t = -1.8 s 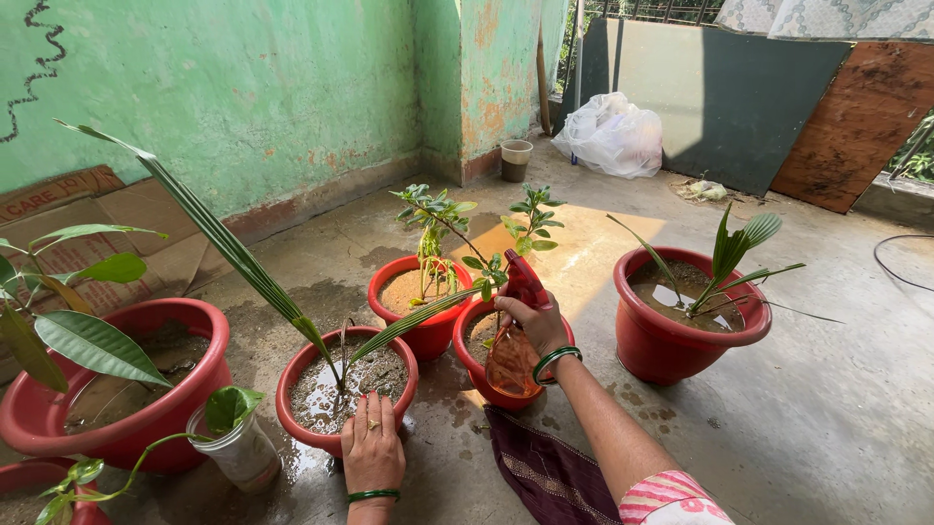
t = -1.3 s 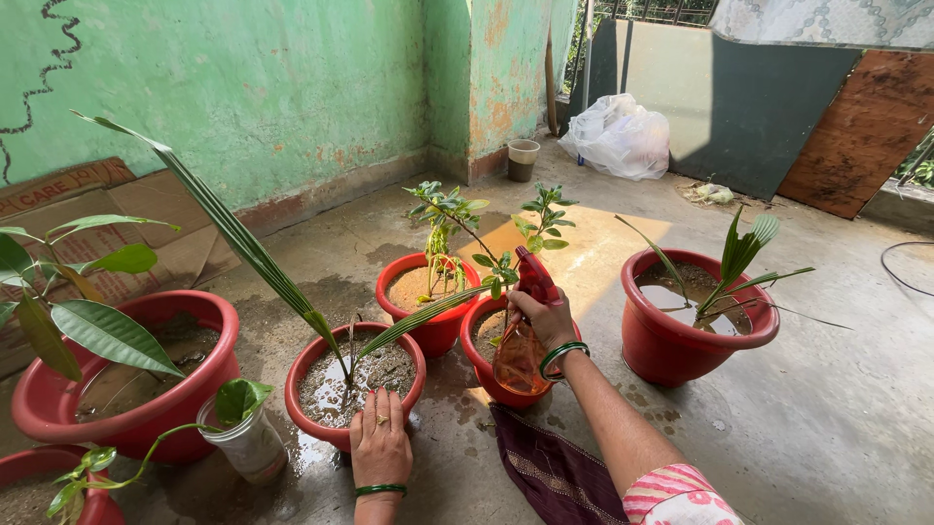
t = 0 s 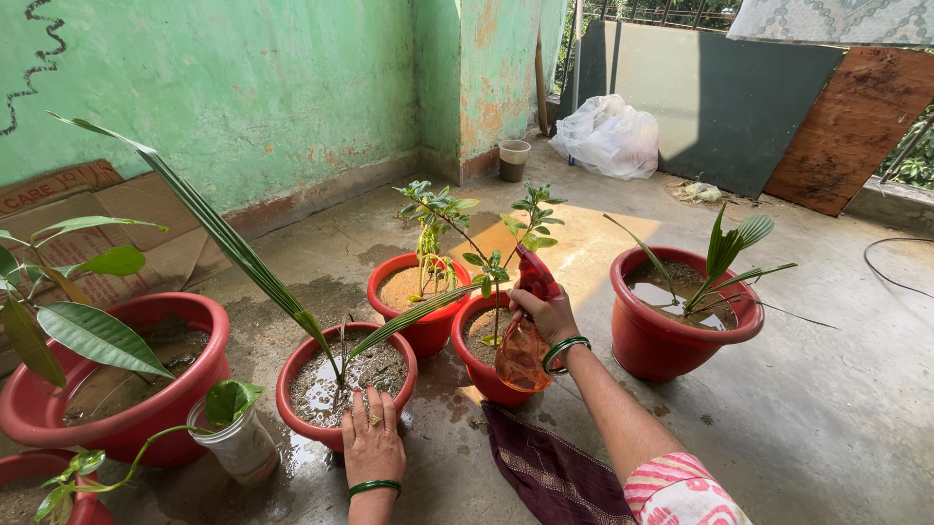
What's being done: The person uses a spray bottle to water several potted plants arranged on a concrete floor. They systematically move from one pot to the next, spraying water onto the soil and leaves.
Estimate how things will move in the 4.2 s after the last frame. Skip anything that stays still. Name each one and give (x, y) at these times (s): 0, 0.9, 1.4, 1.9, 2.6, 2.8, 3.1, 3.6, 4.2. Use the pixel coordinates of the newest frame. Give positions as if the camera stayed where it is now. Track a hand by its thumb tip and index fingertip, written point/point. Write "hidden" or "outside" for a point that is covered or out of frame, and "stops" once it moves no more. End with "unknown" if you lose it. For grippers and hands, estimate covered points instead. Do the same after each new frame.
orange spray bottle with red trigger: (527, 327) (527, 330) (526, 328) (543, 326) (543, 326) (546, 328) (549, 326) (548, 325) (544, 332)
left hand: (388, 429)/(381, 393) (388, 430)/(382, 393) (388, 430)/(382, 391) (386, 432)/(381, 390) (481, 389)/(473, 355) (495, 387)/(492, 362) (498, 384)/(488, 374) (518, 389)/(507, 375) (462, 407)/(445, 359)
right hand: (512, 291)/(513, 292) (512, 295)/(515, 294) (510, 297)/(513, 293) (531, 294)/(532, 293) (528, 294)/(532, 292) (530, 297)/(532, 294) (533, 297)/(535, 295) (536, 293)/(537, 290) (529, 300)/(532, 298)

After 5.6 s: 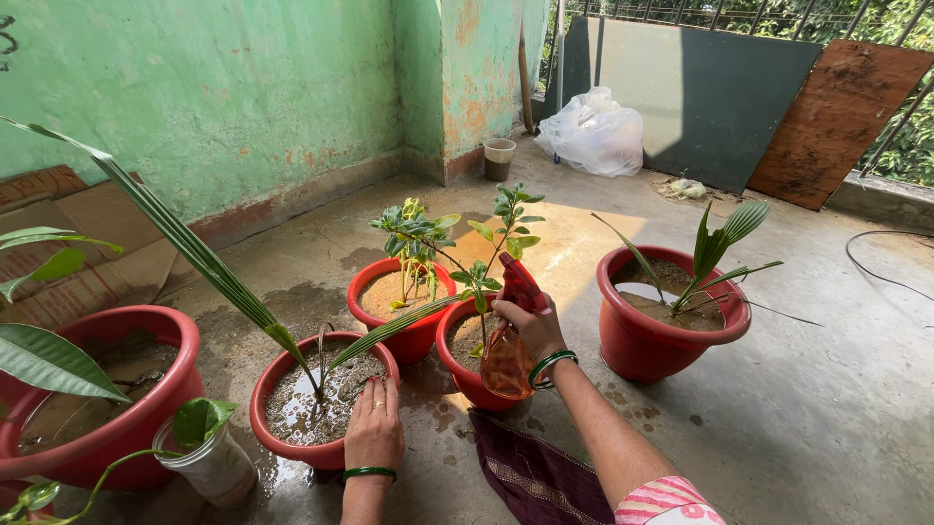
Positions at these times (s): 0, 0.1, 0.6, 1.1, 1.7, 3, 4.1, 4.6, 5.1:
orange spray bottle with red trigger: (511, 337) (511, 337) (511, 337) (511, 336) (511, 339) (530, 333) stops
left hand: (390, 408)/(386, 376) (390, 409)/(386, 378) (391, 412)/(387, 375) (390, 410)/(386, 375) (390, 411)/(386, 376) (391, 429)/(387, 381) stops
right hand: (496, 302)/(496, 302) (497, 302)/(497, 302) (495, 307)/(496, 299) (498, 304)/(497, 303) (495, 307)/(496, 301) (516, 301)/(518, 300) stops

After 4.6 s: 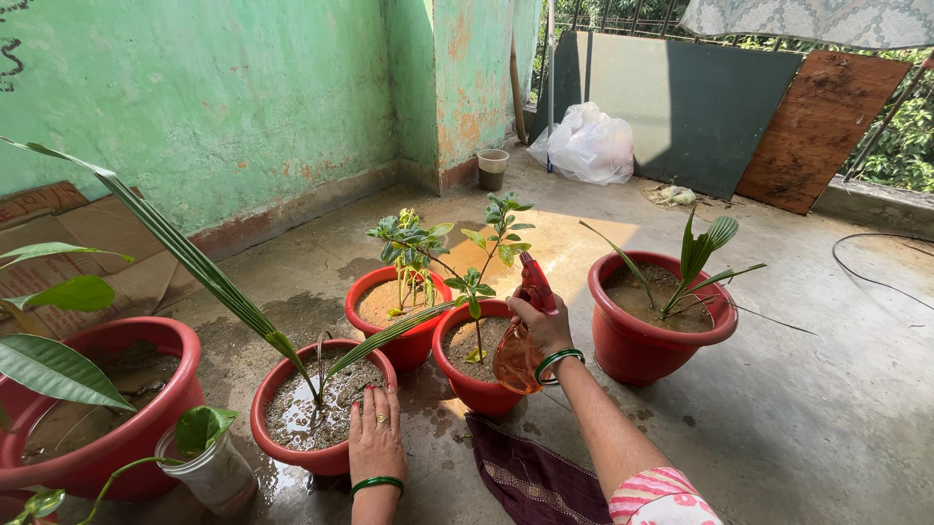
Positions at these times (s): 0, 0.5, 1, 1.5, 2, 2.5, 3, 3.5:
left hand: (390, 434)/(388, 388) (390, 434)/(386, 387) (390, 435)/(386, 389) (428, 413)/(409, 371) (486, 398)/(482, 373) (497, 395)/(488, 381) (505, 390)/(485, 357) (467, 407)/(458, 361)

